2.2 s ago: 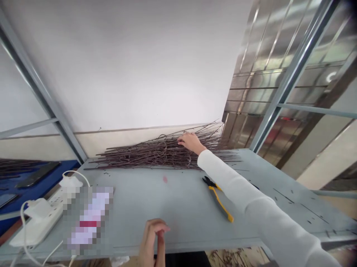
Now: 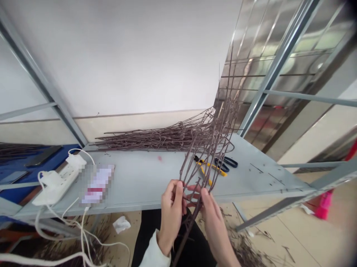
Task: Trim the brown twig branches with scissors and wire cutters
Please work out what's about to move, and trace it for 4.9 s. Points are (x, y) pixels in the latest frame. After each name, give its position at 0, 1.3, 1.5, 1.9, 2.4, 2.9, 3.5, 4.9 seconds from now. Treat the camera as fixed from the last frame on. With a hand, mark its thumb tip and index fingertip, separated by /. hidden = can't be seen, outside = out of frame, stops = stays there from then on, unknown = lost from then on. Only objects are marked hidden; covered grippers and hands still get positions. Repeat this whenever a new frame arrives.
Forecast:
brown twig branch: (211, 157) (187, 132) (185, 144) (193, 147) (190, 150) (188, 146) (185, 147) (182, 154)
brown twig branch: (194, 152) (163, 136) (158, 140) (172, 141) (175, 143) (172, 142) (165, 145) (146, 152)
left hand: (181, 183)/(184, 192) (181, 199)/(186, 195) (173, 195)/(176, 194) (171, 193)/(175, 196) (170, 196)/(171, 209) (176, 203)/(176, 219) (171, 203)/(172, 221) (162, 183)/(160, 187)
right hand: (202, 191)/(196, 189) (192, 167)/(186, 180) (184, 176)/(180, 170) (181, 194)/(178, 198) (183, 186)/(182, 196) (187, 185)/(185, 192) (183, 186)/(185, 199) (180, 178)/(182, 186)

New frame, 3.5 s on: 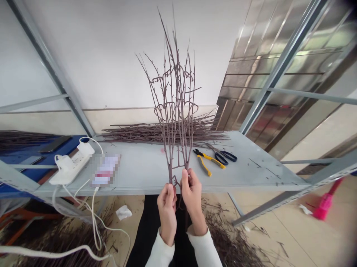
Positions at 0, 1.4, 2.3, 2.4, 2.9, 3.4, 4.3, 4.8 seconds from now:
brown twig branch: (187, 137) (183, 142) (224, 141) (233, 148) (304, 158) (352, 184) (308, 171) (286, 145)
brown twig branch: (168, 135) (151, 139) (123, 129) (113, 136) (131, 137) (129, 125) (182, 145) (165, 127)
left hand: (172, 184)/(172, 200) (165, 166)/(163, 171) (153, 163)/(147, 169) (145, 159)/(140, 163) (159, 161)/(159, 164) (151, 163)/(152, 166) (163, 167)/(157, 176) (164, 124)/(162, 119)
right hand: (183, 171)/(185, 183) (181, 163)/(182, 171) (211, 186)/(208, 197) (221, 190)/(219, 201) (273, 188)/(267, 195) (314, 194)/(321, 207) (283, 189)/(270, 196) (258, 178)/(250, 189)

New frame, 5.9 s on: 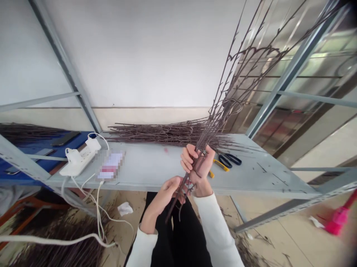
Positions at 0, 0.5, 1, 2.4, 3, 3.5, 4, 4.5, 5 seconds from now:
brown twig branch: (216, 119) (175, 126) (151, 132) (152, 134) (154, 134) (155, 131) (159, 133) (161, 134) (162, 135)
left hand: (180, 177)/(189, 185) (169, 172)/(172, 178) (151, 171)/(153, 175) (154, 166)/(159, 171) (155, 167)/(160, 172) (158, 167)/(163, 172) (154, 169)/(165, 172) (161, 171)/(166, 172) unknown
right hand: (206, 142)/(198, 158) (193, 155)/(186, 158) (179, 155)/(176, 151) (172, 127)/(168, 125) (172, 124)/(169, 124) (164, 142)/(165, 151) (168, 154)/(167, 162) (169, 166)/(169, 168) (170, 170)/(169, 174)

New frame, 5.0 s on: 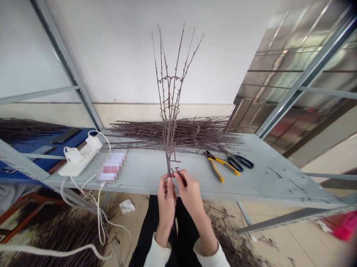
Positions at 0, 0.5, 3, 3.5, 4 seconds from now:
brown twig branch: (168, 135) (149, 128) (187, 137) (173, 137) (175, 137)
right hand: (177, 174)/(175, 179) (194, 201)/(189, 201) (183, 162)/(177, 166) (174, 169)/(175, 181) (172, 169)/(171, 179)

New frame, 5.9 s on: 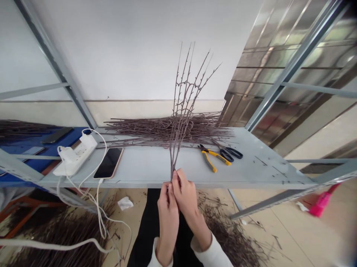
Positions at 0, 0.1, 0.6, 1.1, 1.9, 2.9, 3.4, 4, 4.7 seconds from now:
brown twig branch: (179, 132) (181, 132) (187, 134) (191, 134) (164, 132) (167, 137) (173, 147) (175, 146) (172, 144)
right hand: (173, 176)/(171, 181) (174, 177)/(173, 183) (179, 178)/(178, 187) (183, 180)/(184, 191) (194, 197)/(191, 212) (201, 185)/(203, 195) (167, 160)/(168, 164) (169, 167)/(168, 173) (174, 144)/(174, 138)

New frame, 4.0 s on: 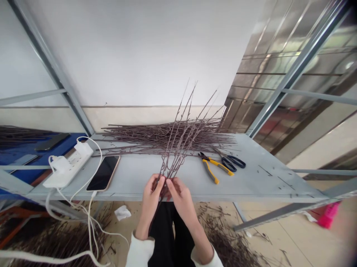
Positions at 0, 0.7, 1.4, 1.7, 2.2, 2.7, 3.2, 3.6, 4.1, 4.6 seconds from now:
brown twig branch: (174, 156) (171, 154) (176, 152) (174, 161) (170, 161) (167, 158) (167, 157) (168, 159) (167, 158) (160, 162)
left hand: (166, 176)/(166, 180) (163, 177)/(163, 179) (161, 179)/(162, 183) (164, 182)/(164, 188) (161, 183)/(161, 190) (154, 182)/(155, 185) (152, 184)/(153, 186) (161, 185)/(161, 186) (164, 188)/(162, 185) (160, 187)/(161, 187)
right hand: (167, 180)/(167, 186) (173, 154)/(173, 148) (171, 161)/(172, 160) (175, 152)/(175, 156) (177, 140)/(178, 145) (174, 149)/(178, 153) (187, 151)/(183, 156) (177, 156)/(181, 155) (185, 163)/(184, 170) (165, 157)/(162, 149)

